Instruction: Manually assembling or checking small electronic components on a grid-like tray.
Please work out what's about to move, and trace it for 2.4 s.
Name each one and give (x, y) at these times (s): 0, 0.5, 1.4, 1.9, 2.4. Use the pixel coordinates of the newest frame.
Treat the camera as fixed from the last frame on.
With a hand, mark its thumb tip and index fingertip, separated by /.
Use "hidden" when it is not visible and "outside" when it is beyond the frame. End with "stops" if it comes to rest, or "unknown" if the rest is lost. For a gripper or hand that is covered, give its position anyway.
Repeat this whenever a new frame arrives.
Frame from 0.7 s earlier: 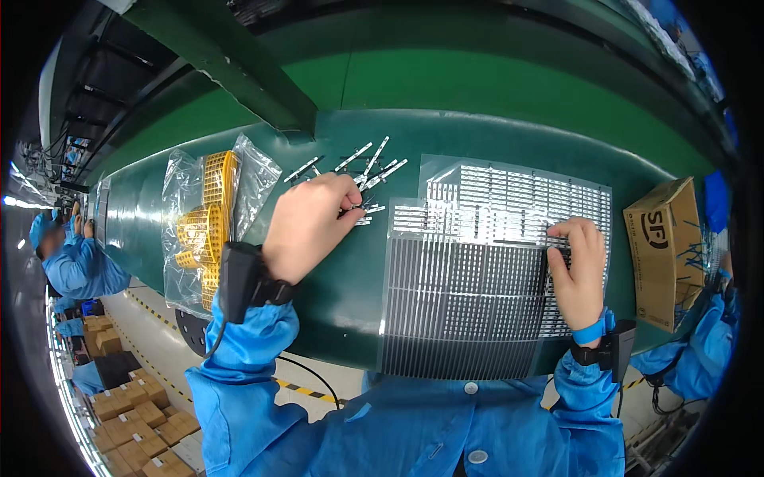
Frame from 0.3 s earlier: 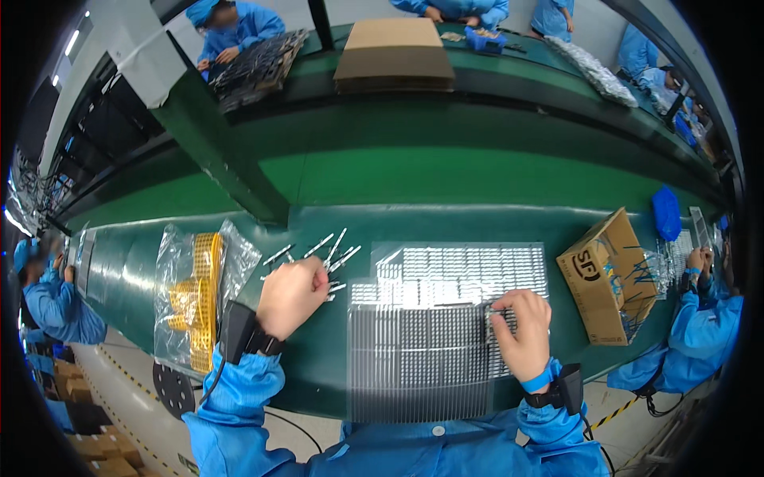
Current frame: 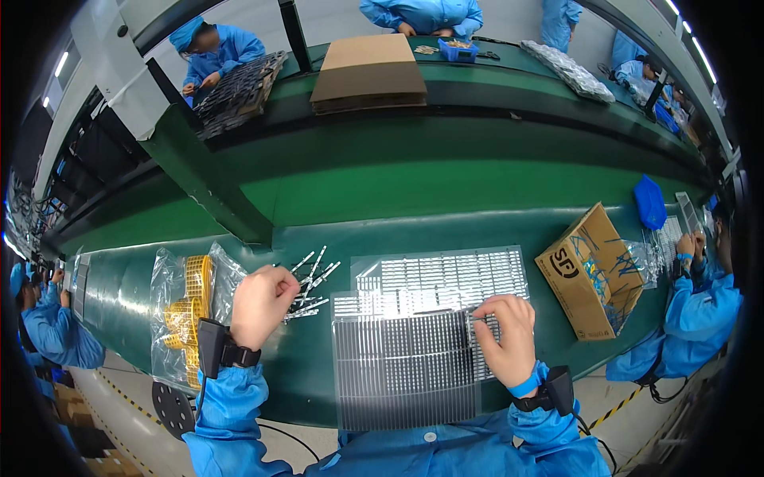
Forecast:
thin black and silver strip: (474, 314) (430, 345) (457, 377) (468, 390) (460, 386)
left hand: (292, 288)/(291, 285) (400, 352)/(402, 345) (445, 362)/(447, 382) (455, 393)/(452, 419) (443, 400)/(445, 396)
right hand: (480, 326)/(481, 317) (462, 351)/(462, 343) (470, 381)/(473, 371) (470, 396)/(479, 374) (480, 379)/(481, 365)

